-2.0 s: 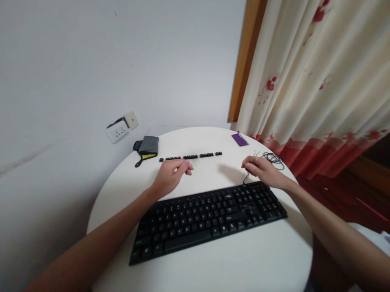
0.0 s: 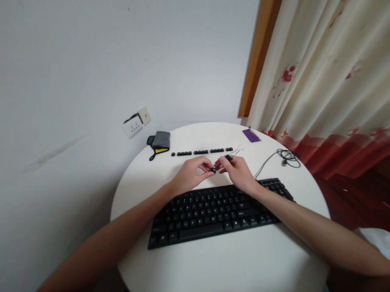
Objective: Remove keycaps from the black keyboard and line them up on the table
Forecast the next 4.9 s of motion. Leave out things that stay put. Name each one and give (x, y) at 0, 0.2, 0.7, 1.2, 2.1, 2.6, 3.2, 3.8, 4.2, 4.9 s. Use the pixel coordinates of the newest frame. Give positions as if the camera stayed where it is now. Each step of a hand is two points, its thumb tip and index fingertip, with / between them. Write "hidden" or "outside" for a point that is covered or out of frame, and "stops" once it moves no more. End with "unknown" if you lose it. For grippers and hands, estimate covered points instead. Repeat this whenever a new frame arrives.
wire keycap puller: (229, 158) (229, 160) (230, 162) (226, 169) (242, 145) (241, 144) (241, 144) (241, 145) (242, 144) (238, 137)
black keyboard: (221, 210) (221, 210) (221, 210) (221, 210) (221, 210) (221, 210) (221, 210) (221, 210) (221, 210) (236, 209)
black keycap: (213, 170) (215, 172) (217, 175) (213, 169) (237, 149) (235, 148) stops
left hand: (214, 174)/(213, 169) (215, 175)/(216, 171) (217, 178)/(221, 176) (215, 174)/(212, 169) (200, 155)/(205, 164) (200, 155)/(204, 164) (200, 155)/(204, 164) (201, 156)/(204, 165) (196, 152)/(200, 162) (158, 202)/(169, 194)
right hand: (219, 157)/(215, 166) (219, 159)/(216, 168) (220, 161)/(219, 172) (217, 173)/(214, 170) (238, 150)/(237, 149) (236, 150)/(235, 148) (236, 150)/(234, 148) (236, 150)/(234, 148) (236, 150)/(235, 146) (234, 133)/(228, 138)

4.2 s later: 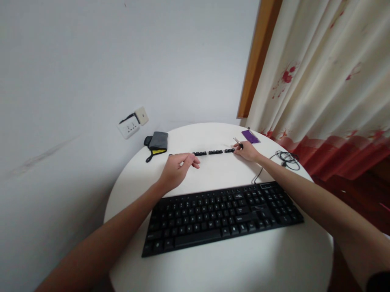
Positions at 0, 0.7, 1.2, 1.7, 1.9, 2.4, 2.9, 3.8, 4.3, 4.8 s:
wire keycap puller: (241, 146) (237, 139) (215, 150) (178, 189) (181, 190) (181, 184) (207, 153) (205, 156) (203, 157) (203, 159)
black keyboard: (223, 216) (234, 214) (247, 211) stops
black keycap: hidden hidden hidden hidden hidden hidden (192, 163) (176, 152) (168, 161) (168, 162)
left hand: (194, 155)/(198, 165) (154, 208)/(165, 198) (172, 211)/(182, 197) (184, 181)/(185, 184) (186, 171)/(189, 173) (185, 165)/(188, 167) (191, 164)/(192, 161) (178, 156)/(178, 152) (171, 164)/(168, 161) (169, 165)/(166, 163)
right hand: (235, 152)/(234, 148) (233, 136)/(227, 141) (210, 145)/(204, 152) (170, 193)/(175, 197) (172, 195)/(180, 200) (174, 188)/(179, 200) (202, 149)/(198, 157) (198, 152)/(196, 161) (196, 155)/(195, 165) (195, 156)/(194, 167)

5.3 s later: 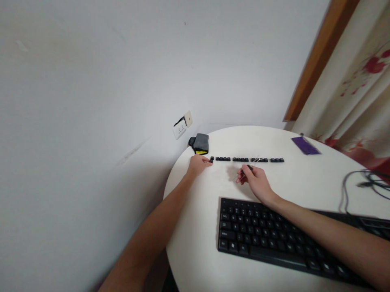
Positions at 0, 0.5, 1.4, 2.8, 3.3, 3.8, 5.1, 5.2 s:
wire keycap puller: (250, 168) (250, 168) (247, 169) (252, 165) (254, 165) (254, 167) (224, 160) (224, 160)
black keycap: hidden hidden hidden (235, 174) (242, 175) (240, 174) (218, 164) (218, 164)
left hand: (211, 164)/(209, 161) (211, 164)/(210, 162) (211, 163)/(209, 162) (229, 167)/(231, 168) (241, 178)/(240, 174) (241, 178)/(244, 174) (203, 150)/(206, 156) (203, 150)/(206, 156)
right hand: (242, 164)/(239, 174) (241, 164)/(238, 175) (240, 167)/(236, 178) (246, 161)/(240, 170) (248, 160)/(242, 170) (248, 161)/(242, 171) (220, 168)/(222, 165) (220, 168)/(223, 166)

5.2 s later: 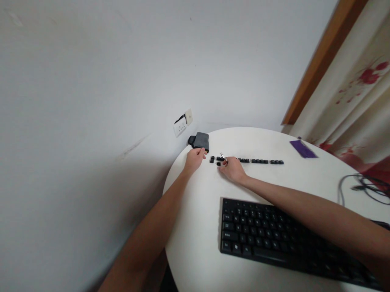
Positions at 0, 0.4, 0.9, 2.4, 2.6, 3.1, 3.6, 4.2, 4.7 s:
left hand: (204, 149)/(206, 156) (205, 149)/(207, 156) (204, 149)/(207, 155) (206, 158)/(207, 164) stops

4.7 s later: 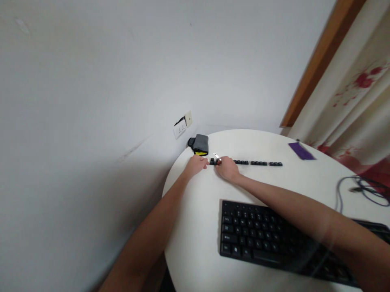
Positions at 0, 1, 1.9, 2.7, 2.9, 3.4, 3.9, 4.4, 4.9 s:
wire keycap puller: (219, 161) (248, 194) (251, 179) (258, 171) stops
black keycap: hidden hidden (239, 195) (243, 177) (244, 178) (244, 179) (242, 178) (244, 179) (242, 174)
left hand: (206, 161)/(207, 167) (221, 159)/(220, 168) (231, 167)/(232, 173) (243, 182)/(246, 179) (243, 182)/(248, 179) (243, 182)/(244, 181) (242, 181)/(246, 181) (246, 183)/(247, 180) (243, 178)/(241, 168)
right hand: (218, 166)/(219, 165) (241, 196)/(242, 202) (244, 175)/(240, 191) (252, 166)/(245, 174) (252, 166)/(245, 175) (253, 166)/(245, 175) (250, 166)/(243, 176) (250, 167)/(244, 177) (252, 170)/(245, 171)

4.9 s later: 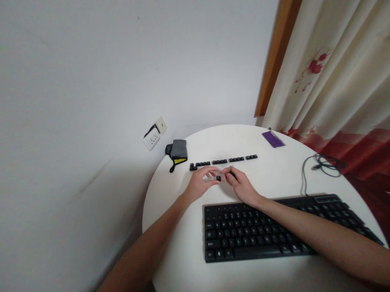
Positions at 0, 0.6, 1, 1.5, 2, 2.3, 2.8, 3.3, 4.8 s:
wire keycap puller: (232, 174) (222, 173) (204, 168) (203, 167) (203, 166) (203, 166) (231, 176) (237, 203) (240, 186)
black keycap: (219, 178) (213, 175) (200, 170) stops
left hand: (221, 182)/(218, 171) (195, 161)/(200, 159) (175, 156)/(183, 159) (173, 156)/(183, 159) (174, 156)/(184, 160) (174, 156)/(183, 160) (186, 158)/(194, 165) (209, 173)/(210, 184) (223, 189)/(227, 190)
right hand: (227, 173)/(221, 175) (214, 177)/(215, 179) (204, 172)/(204, 173) (203, 171)/(205, 172) (202, 171)/(203, 171) (202, 171)/(203, 171) (229, 167)/(222, 175) (231, 207)/(231, 209) (234, 186)/(231, 198)

